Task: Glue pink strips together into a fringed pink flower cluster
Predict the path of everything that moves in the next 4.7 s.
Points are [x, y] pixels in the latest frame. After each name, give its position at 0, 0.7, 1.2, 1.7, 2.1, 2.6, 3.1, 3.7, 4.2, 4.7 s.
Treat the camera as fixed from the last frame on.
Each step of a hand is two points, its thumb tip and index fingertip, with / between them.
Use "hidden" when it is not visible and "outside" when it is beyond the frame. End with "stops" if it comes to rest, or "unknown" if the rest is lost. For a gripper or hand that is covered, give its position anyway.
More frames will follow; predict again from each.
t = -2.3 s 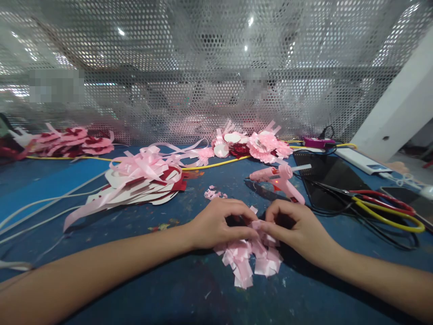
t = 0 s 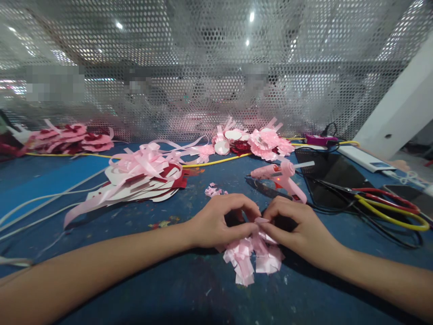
small folded pink ribbon piece: [259, 222] [256, 225] [252, 212] [260, 226] [260, 230] [259, 247] [259, 252] [259, 253] [259, 248] [259, 246]
left hand: [258, 229]/[259, 220] [252, 225]/[257, 224] [251, 213]/[253, 211] [257, 230]/[262, 225] [256, 233]/[261, 229] [250, 246]/[256, 250] [249, 247]/[257, 256] [249, 249]/[257, 258] [251, 245]/[256, 250] [252, 244]/[255, 249]
right hand: [260, 224]/[266, 230] [262, 227]/[261, 229] [264, 219]/[263, 227] [263, 222]/[266, 231] [264, 225]/[265, 230] [266, 241]/[265, 245] [264, 246]/[264, 250] [265, 247]/[262, 252] [267, 241]/[263, 244] [266, 238]/[262, 242]

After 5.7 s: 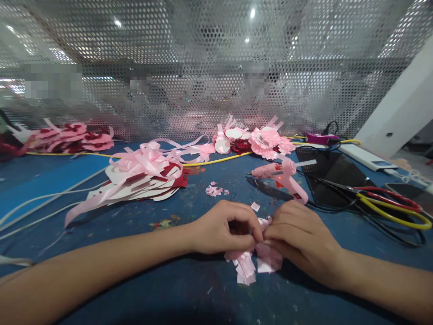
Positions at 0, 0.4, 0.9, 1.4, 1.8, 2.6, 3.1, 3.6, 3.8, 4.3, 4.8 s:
small folded pink ribbon piece: [261, 245] [261, 245] [260, 247] [261, 244] [260, 246] [260, 245] [260, 243] [260, 243] [257, 220] [249, 199] [239, 187]
left hand: [256, 241]/[260, 245] [257, 242]/[260, 249] [255, 244]/[258, 250] [257, 242]/[260, 248] [253, 242]/[259, 250] [253, 241]/[259, 250] [254, 241]/[259, 247] [252, 239]/[257, 245] [254, 219]/[256, 218] [250, 200]/[246, 194] [239, 186]/[230, 177]
right hand: [269, 238]/[264, 240] [270, 239]/[262, 242] [271, 243]/[262, 246] [268, 241]/[263, 242] [267, 241]/[262, 244] [268, 240]/[263, 244] [270, 239]/[263, 244] [269, 237]/[264, 244] [272, 229]/[267, 231] [278, 182]/[287, 176] [279, 182]/[282, 183]

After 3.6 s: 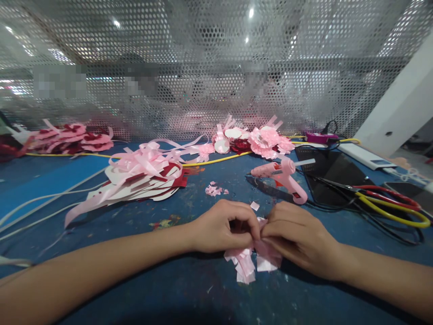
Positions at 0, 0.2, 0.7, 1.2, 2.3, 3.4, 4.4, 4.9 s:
pink hot glue gun: [284, 172] [284, 172] [282, 172] [292, 175] [281, 203] [276, 199] [283, 172] [283, 172]
small folded pink ribbon piece: [259, 242] [256, 220] [248, 198] [238, 187] [237, 185] [238, 185] [249, 199] [254, 207]
left hand: [252, 238]/[256, 244] [254, 218]/[255, 217] [249, 200]/[246, 194] [238, 185]/[229, 176] [235, 182]/[227, 174] [236, 183]/[227, 175] [248, 196]/[240, 190] [257, 212]/[248, 204]
right hand: [268, 236]/[263, 243] [271, 228]/[266, 230] [277, 181]/[287, 175] [278, 181]/[282, 182] [270, 208]/[279, 207] [269, 202]/[275, 202] [272, 208]/[273, 205] [270, 226]/[269, 232]

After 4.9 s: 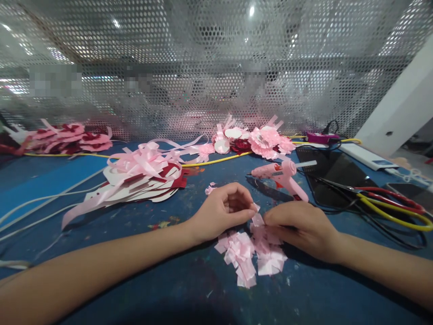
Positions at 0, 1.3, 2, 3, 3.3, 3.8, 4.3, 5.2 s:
small folded pink ribbon piece: [255, 209] [258, 212] [257, 210] [262, 229] stops
left hand: [258, 214]/[249, 205] [258, 221]/[254, 211] [256, 214]/[256, 210] [260, 231]/[262, 235] [259, 232]/[259, 232] [258, 231]/[260, 226] [261, 229]/[264, 231] [257, 232]/[258, 233]
right hand: [272, 229]/[270, 235] [268, 226]/[267, 230] [273, 228]/[268, 232] [273, 232]/[269, 235] [272, 231]/[275, 228] [273, 230]/[281, 226] [274, 229]/[283, 232] [270, 233]/[277, 237]

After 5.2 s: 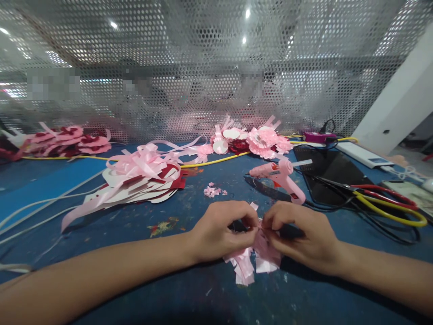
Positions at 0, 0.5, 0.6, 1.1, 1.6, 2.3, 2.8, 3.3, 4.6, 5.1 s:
small folded pink ribbon piece: [260, 227] hidden hidden hidden [260, 212] [259, 208] hidden hidden hidden hidden
left hand: [255, 231]/[256, 232] [252, 232]/[250, 243] [252, 231]/[249, 242] [254, 226]/[255, 232] [252, 216]/[263, 212] [253, 207]/[258, 206] [222, 170]/[220, 185] [233, 201]/[239, 190] [223, 181]/[231, 189] [218, 165]/[223, 169]
right hand: [268, 232]/[274, 235] [267, 234]/[268, 243] [268, 231]/[267, 240] [271, 230]/[266, 237] [267, 217]/[266, 224] [264, 212]/[271, 218] [263, 220]/[272, 226] [263, 221]/[273, 228] [264, 224]/[274, 232] [264, 225]/[274, 232]

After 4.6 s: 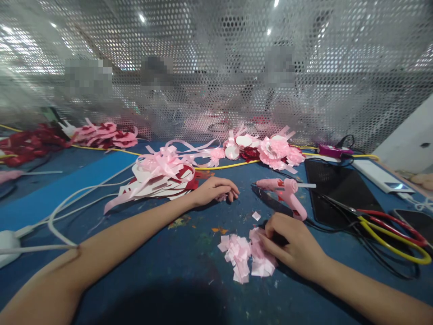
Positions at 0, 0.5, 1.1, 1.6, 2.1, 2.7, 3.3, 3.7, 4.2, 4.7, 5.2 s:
left hand: [232, 190]/[238, 197] [229, 175]/[233, 177] [237, 191]/[243, 194] [236, 194]/[243, 200] [247, 207]/[253, 202] [262, 237]/[259, 238] [262, 244]/[257, 243] [260, 239]/[260, 241] [258, 231]/[257, 232] [247, 205]/[244, 221] [245, 199]/[244, 224]
right hand: [264, 234]/[271, 242] [264, 235]/[272, 243] [264, 235]/[271, 243] [262, 230]/[262, 227] [263, 227]/[258, 223] [263, 232]/[264, 238] [261, 237]/[266, 245] [263, 236]/[265, 245] [264, 231]/[267, 242] [264, 230]/[266, 242] [256, 234]/[254, 222]

